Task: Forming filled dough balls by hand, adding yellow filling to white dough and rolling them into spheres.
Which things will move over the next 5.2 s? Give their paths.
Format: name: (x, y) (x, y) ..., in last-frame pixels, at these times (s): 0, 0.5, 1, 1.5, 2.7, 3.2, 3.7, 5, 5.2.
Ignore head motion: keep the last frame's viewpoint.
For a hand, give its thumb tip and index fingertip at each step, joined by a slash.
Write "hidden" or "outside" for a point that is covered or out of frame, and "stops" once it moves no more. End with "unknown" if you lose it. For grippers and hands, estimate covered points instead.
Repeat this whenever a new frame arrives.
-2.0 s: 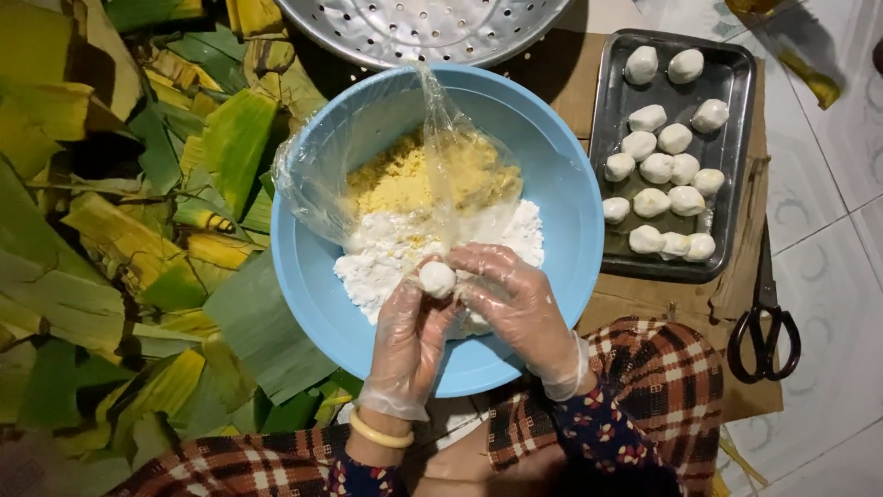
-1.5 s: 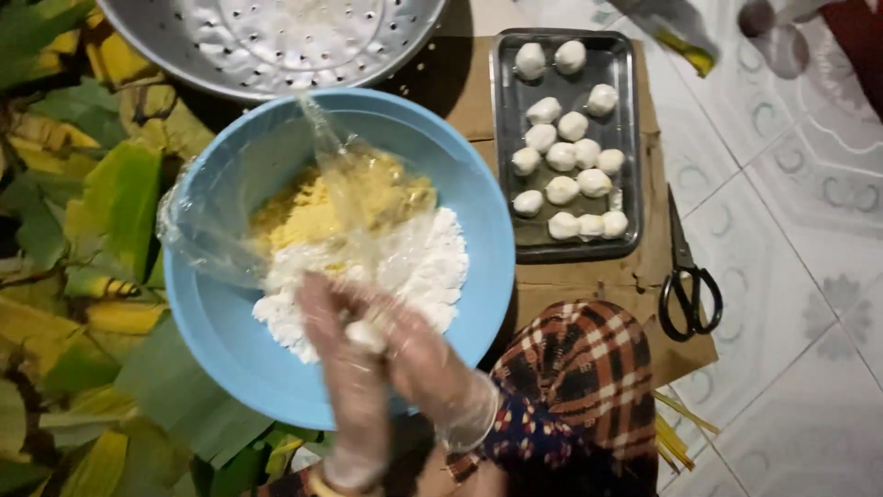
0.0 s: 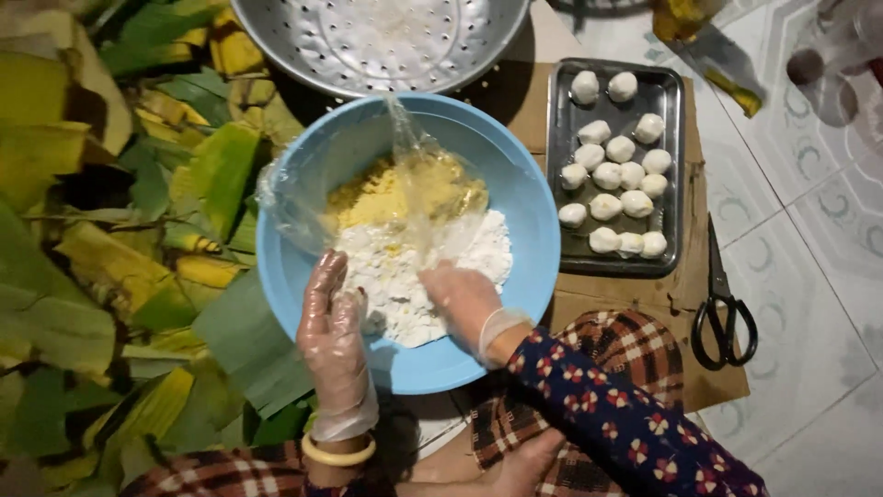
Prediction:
white filled dough ball: hidden (396, 308) (417, 291) (406, 304) (395, 297) stops
left hand: (357, 299)/(338, 259) (360, 300)/(348, 260) (429, 307)/(419, 268) (410, 312)/(408, 271) (391, 293)/(391, 271) stops
right hand: (442, 296)/(431, 287) (411, 310)/(407, 307) (430, 307)/(417, 260) (416, 304)/(414, 296) (403, 312)/(405, 285) (404, 313)/(407, 288) (405, 307)/(408, 285) (405, 300)/(406, 287) (409, 302)/(404, 274)

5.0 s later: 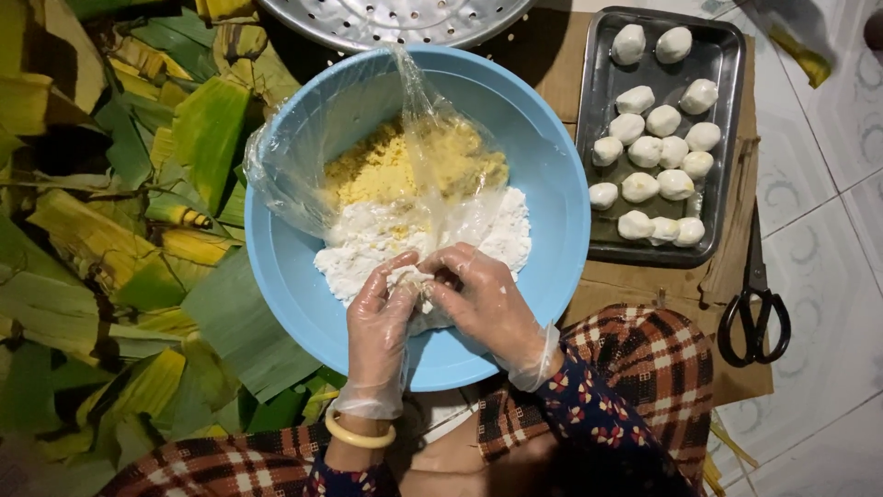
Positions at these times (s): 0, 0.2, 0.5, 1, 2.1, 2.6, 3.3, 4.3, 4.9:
left hand: (413, 283)/(409, 256) (410, 282)/(408, 254) (401, 284)/(401, 258) (402, 281)/(401, 254) (405, 282)/(389, 247) (402, 279)/(389, 245) (403, 280)/(390, 245) (410, 280)/(404, 247) (414, 287)/(408, 250)
right hand: (421, 287)/(423, 272) (427, 289)/(421, 259) (423, 292)/(409, 253) (425, 291)/(411, 252) (440, 291)/(434, 274) (442, 290)/(426, 249) (439, 283)/(427, 245) (441, 281)/(430, 258) (443, 285)/(422, 257)

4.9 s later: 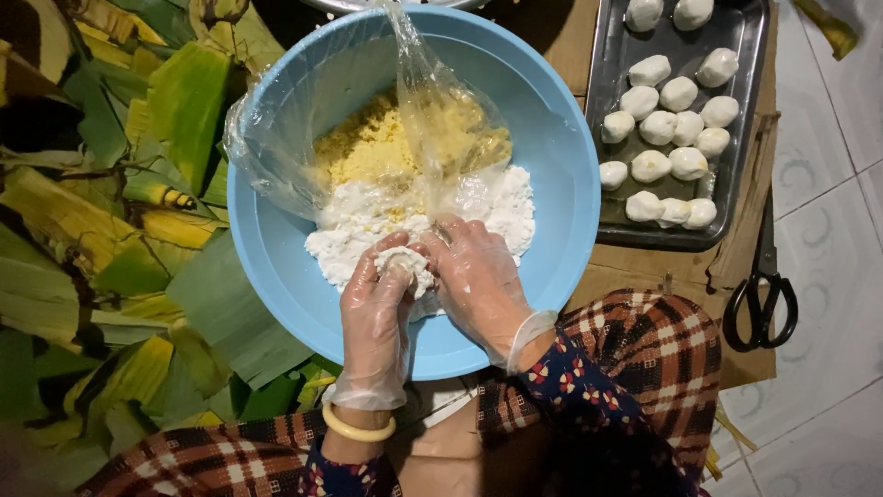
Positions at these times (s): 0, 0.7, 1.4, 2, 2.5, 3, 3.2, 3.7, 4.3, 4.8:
white filled dough ball: (404, 268) (403, 268) (399, 267) (401, 261) (381, 248) (395, 257) (400, 255) (390, 251) (380, 256) (376, 257)
left hand: (410, 275)/(403, 236) (409, 276)/(403, 239) (401, 270)/(393, 237) (386, 270)/(388, 232) (370, 264)/(358, 215) (363, 264)/(373, 223) (372, 263)/(388, 225) (385, 273)/(366, 225) (402, 272)/(367, 231) (400, 269)/(365, 229)
right hand: (440, 271)/(418, 242) (442, 272)/(421, 242) (438, 264)/(424, 243) (448, 259)/(433, 236) (442, 267)/(433, 257) (415, 296)/(405, 284) (408, 280)/(400, 270) (423, 279)/(414, 240) (410, 276)/(405, 262) (412, 275)/(408, 262)

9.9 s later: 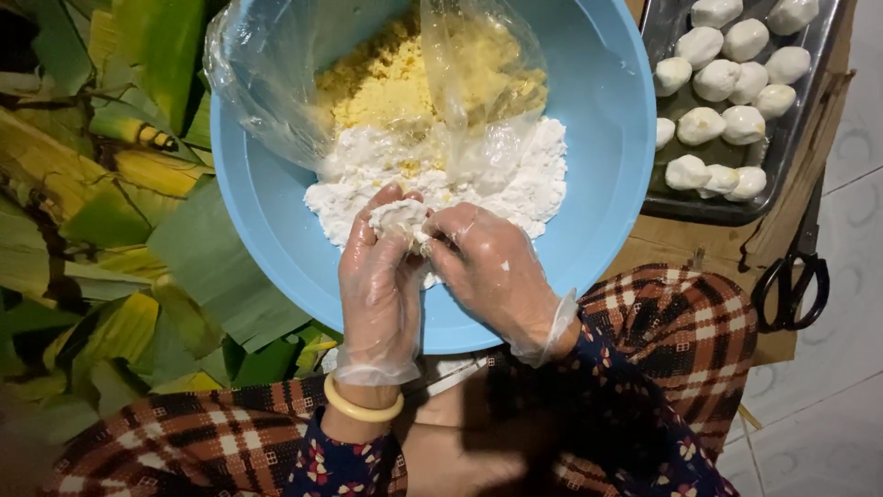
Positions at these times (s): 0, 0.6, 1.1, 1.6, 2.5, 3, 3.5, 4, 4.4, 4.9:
white filled dough ball: (400, 221) (402, 218) (406, 215) (424, 225) (364, 215) (401, 199) (386, 193) (418, 197) (446, 192) (443, 208)
pinch of yellow filling: hidden hidden hidden hidden hidden hidden (410, 71) (422, 194) (451, 194) (444, 207)
left hand: (409, 236)/(393, 189) (409, 236)/(394, 186) (381, 225)/(392, 182) (419, 239)/(420, 192) (368, 202)/(355, 181) (421, 205)/(397, 161) (400, 192)/(379, 158) (397, 198)/(403, 153) (434, 195)/(418, 147) (412, 195)/(444, 161)
right hand: (430, 238)/(426, 234) (432, 237)/(428, 228) (442, 233)/(431, 208) (442, 225)/(432, 189) (468, 220)/(456, 201) (418, 84)/(402, 76) (418, 74)/(405, 63) (425, 229)/(405, 179) (439, 222)/(451, 168) (436, 226)/(448, 194)

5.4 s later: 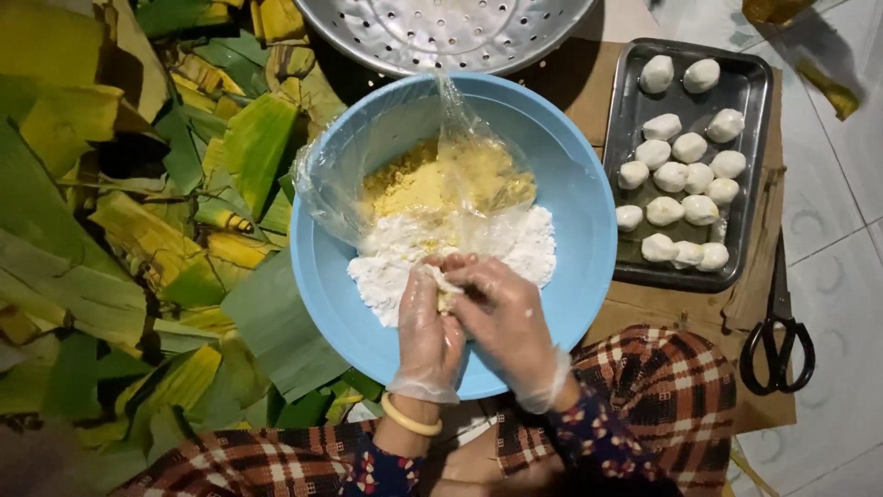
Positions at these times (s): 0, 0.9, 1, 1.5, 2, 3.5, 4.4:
white filled dough ball: (443, 287) (451, 281) (451, 282) (420, 286) (497, 294) (492, 325) (751, 94)
left hand: (424, 271)/(441, 256) (448, 283)/(445, 250) (428, 275)/(442, 251) (398, 274)/(409, 259) (397, 284)/(397, 239) (484, 313)/(442, 244) (394, 294)/(380, 254)
right hand: (441, 299)/(438, 278) (460, 292)/(453, 276) (455, 306)/(447, 266) (468, 302)/(468, 302) (470, 304)/(471, 293) (486, 311)/(452, 269) (521, 281)/(494, 228)

